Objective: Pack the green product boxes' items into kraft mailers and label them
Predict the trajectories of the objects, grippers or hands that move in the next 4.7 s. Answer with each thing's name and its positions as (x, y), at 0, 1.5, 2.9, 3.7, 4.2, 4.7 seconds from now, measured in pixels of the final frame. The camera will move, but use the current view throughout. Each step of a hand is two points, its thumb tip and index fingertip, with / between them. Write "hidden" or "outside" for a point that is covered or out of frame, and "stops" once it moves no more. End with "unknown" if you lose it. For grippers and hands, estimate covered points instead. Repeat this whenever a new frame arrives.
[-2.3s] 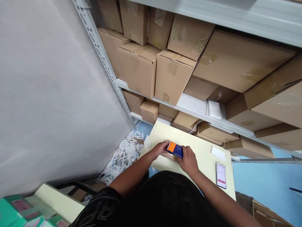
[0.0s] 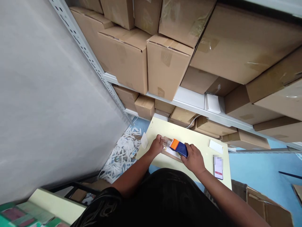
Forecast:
blue and orange tape dispenser: (178, 147) (170, 146) (199, 171) (197, 162) (202, 162) (198, 161)
small kraft mailer box: (172, 150) (169, 150) (176, 149) (174, 147) (174, 148) (177, 146)
left hand: (164, 138)/(162, 140) (167, 157)/(169, 138) (165, 154)/(168, 137) (166, 153)/(163, 141) (167, 141)/(163, 145) (170, 140)/(166, 142)
right hand: (184, 154)/(185, 143) (174, 154)/(175, 142) (199, 169)/(199, 167) (200, 162)/(200, 162) (186, 152)/(186, 151) (198, 164)/(201, 165)

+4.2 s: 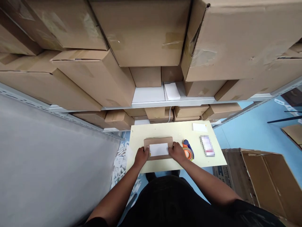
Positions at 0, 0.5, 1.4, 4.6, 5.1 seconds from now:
blue and orange tape dispenser: (188, 151) (186, 151) (195, 151) (176, 162) (180, 148)
small kraft mailer box: (159, 149) (163, 145) (167, 141) (168, 138) (165, 142)
left hand: (148, 146)/(148, 150) (152, 143)/(150, 146) (189, 145)/(188, 149) (167, 151)/(162, 138) (164, 159)/(163, 143)
right hand: (170, 148)/(171, 147) (189, 153)/(192, 152) (193, 158)/(196, 151) (179, 163)/(177, 159) (183, 150)/(181, 145)

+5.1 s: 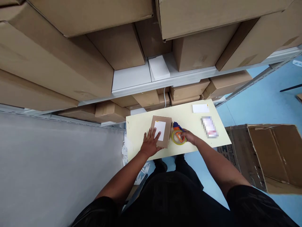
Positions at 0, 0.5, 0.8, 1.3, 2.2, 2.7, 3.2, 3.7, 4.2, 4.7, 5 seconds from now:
blue and orange tape dispenser: (178, 134) (179, 142) (180, 136) (178, 146) (175, 158) (179, 160) (192, 138) (188, 124) (139, 81) (133, 77) (134, 77)
left hand: (162, 147)/(160, 132) (167, 153)/(165, 138) (161, 145)/(156, 129) (167, 153)/(161, 137) (167, 146)/(163, 133) (166, 147)/(163, 133) (166, 146)/(162, 133) (167, 148)/(163, 134) (149, 160)/(146, 151) (147, 163)/(145, 154) (149, 153)/(145, 143)
right hand: (182, 136)/(180, 131) (181, 144)/(178, 140) (184, 136)/(180, 132) (180, 149)/(178, 144) (175, 158)/(175, 155) (176, 159)/(177, 156) (193, 139)/(195, 135) (192, 127)/(192, 120) (139, 78)/(139, 70) (137, 74)/(137, 65) (170, 117)/(170, 116)

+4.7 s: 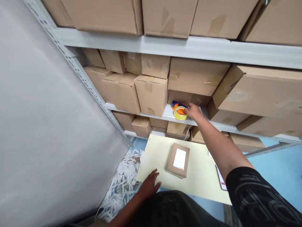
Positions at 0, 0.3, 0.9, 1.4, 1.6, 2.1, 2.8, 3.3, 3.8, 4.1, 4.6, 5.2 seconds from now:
small kraft mailer box: (178, 160) (178, 160) (180, 163) (181, 161) (181, 161) (182, 169) (190, 176) (187, 173) (186, 162) (186, 163) stops
left hand: (159, 184)/(159, 174) (165, 175)/(162, 163) (171, 180)/(170, 166) (173, 169)/(171, 155) (173, 166)/(171, 156) (176, 180)/(175, 174) (181, 168)/(178, 168) (176, 158)/(176, 164) (173, 159)/(172, 160) (174, 163)/(172, 159) stops
right hand: (186, 111)/(187, 106) (199, 147)/(197, 147) (189, 183)/(187, 174) (189, 169)/(190, 162) (188, 170)/(189, 162) (196, 172)/(193, 167) (205, 170)/(202, 171) (201, 164)/(197, 171) (204, 165)/(198, 165) (199, 167)/(197, 167) (198, 170)/(197, 170) (198, 170)/(197, 170)

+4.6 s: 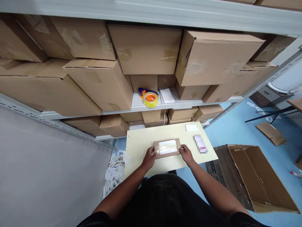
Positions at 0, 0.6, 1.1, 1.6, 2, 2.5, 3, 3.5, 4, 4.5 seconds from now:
white shipping label: (192, 127) (192, 127) (192, 127) (192, 127) (192, 127) (192, 127) (193, 126) (185, 123) (180, 128) (178, 128)
left hand: (157, 152)/(155, 148) (157, 153)/(155, 148) (158, 153)/(155, 149) (176, 136)/(177, 135) (193, 131)/(193, 130) (192, 128)/(192, 128) (190, 126)/(190, 126) (183, 119)/(183, 121) (179, 125)/(179, 127) (177, 126)/(176, 127)
right hand: (180, 148)/(179, 148) (180, 148)/(179, 147) (180, 148)/(179, 147) (186, 148)/(185, 149) (196, 145)/(194, 147) (200, 146)/(198, 147) (199, 137)/(197, 139) (190, 129)/(188, 124) stops

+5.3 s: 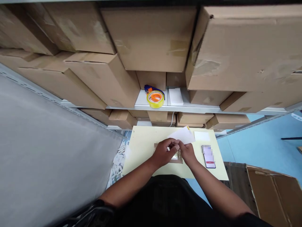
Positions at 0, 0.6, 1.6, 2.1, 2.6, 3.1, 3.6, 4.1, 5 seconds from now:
small kraft mailer box: (174, 156) (174, 156) (174, 156) (174, 156) (174, 156) (174, 156) (174, 156) (174, 156) (168, 152)
white shipping label: (182, 136) (172, 149) (169, 155) (160, 160) (169, 147) (168, 152) stops
label backing paper: hidden hidden hidden (141, 163) (100, 169) (101, 163) hidden hidden hidden
left hand: (178, 147)/(178, 144) (145, 155)/(147, 156) (168, 161)/(168, 163) (133, 164)/(133, 165) (103, 173)/(103, 176) (105, 164)/(103, 164) (156, 156)/(154, 159) (161, 154)/(160, 157) (161, 153)/(156, 151)
right hand: (178, 141)/(176, 146) (158, 158)/(158, 160) (172, 160)/(171, 163) (171, 159)/(170, 163) (172, 157)/(172, 159) (176, 159)/(177, 160) (177, 165)/(178, 161) (179, 158)/(179, 158) (176, 155)/(181, 154)

